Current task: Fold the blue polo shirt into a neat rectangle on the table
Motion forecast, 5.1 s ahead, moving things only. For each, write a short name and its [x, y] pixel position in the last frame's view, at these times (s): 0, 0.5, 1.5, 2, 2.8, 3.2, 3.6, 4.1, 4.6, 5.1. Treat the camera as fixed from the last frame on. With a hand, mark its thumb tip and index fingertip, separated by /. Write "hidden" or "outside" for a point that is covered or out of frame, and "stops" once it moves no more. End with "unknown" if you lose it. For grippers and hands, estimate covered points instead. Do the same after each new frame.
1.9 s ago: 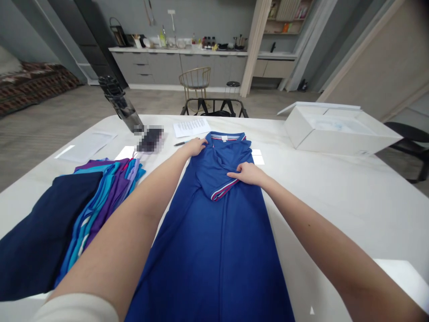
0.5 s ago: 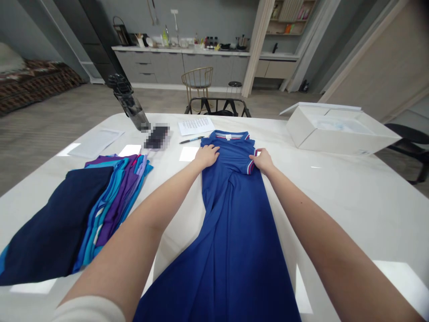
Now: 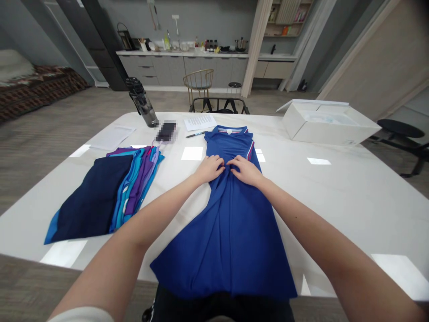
blue polo shirt: [233, 194] [232, 200] [238, 227] [242, 237] [240, 221] [239, 219] [242, 231] [247, 242] [249, 256] [249, 231]
left hand: [224, 168]/[222, 166] [216, 229]/[206, 225] outside outside [208, 317]/[205, 290] outside/[208, 307] outside/[198, 320] outside outside [219, 239]/[220, 226]
right hand: [233, 170]/[227, 166] [226, 204]/[221, 202] [233, 269]/[226, 266] [236, 296]/[240, 278] [254, 321]/outside [283, 315]/[284, 302] outside outside outside [299, 248]/[292, 235]

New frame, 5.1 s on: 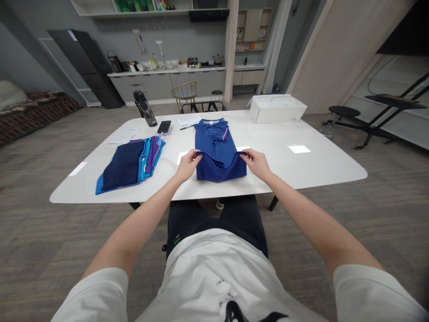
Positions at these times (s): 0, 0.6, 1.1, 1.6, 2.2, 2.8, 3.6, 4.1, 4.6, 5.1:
blue polo shirt: [217, 152] [216, 147] [215, 134] [215, 140] [215, 141] [214, 138] [213, 133] [214, 133] [224, 155] [226, 161]
left hand: [202, 155]/[203, 153] [202, 137]/[203, 136] [200, 109]/[202, 110] [200, 118]/[198, 116] [210, 126]/[209, 125] [211, 130]/[209, 127] [204, 151]/[208, 150] [198, 150]/[201, 151] [212, 178]/[213, 179] [211, 144]/[209, 139]
right hand: [241, 155]/[240, 154] [230, 134]/[230, 135] [223, 107]/[225, 109] [225, 117]/[225, 117] [216, 125]/[217, 123] [219, 129]/[222, 126] [229, 147]/[228, 144] [234, 147]/[234, 145] [251, 171]/[254, 171] [232, 139]/[237, 142]

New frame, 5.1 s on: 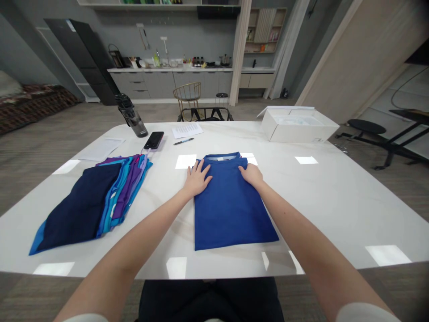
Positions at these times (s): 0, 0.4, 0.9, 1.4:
blue polo shirt: [231, 199] [245, 198] [310, 189] [321, 186]
left hand: [211, 175]/[209, 165] [231, 177]/[231, 169] [294, 168]/[289, 162] [306, 167]/[301, 160]
right hand: [240, 166]/[245, 169] [258, 167]/[262, 168] [313, 161]/[318, 161] [325, 160]/[333, 153]

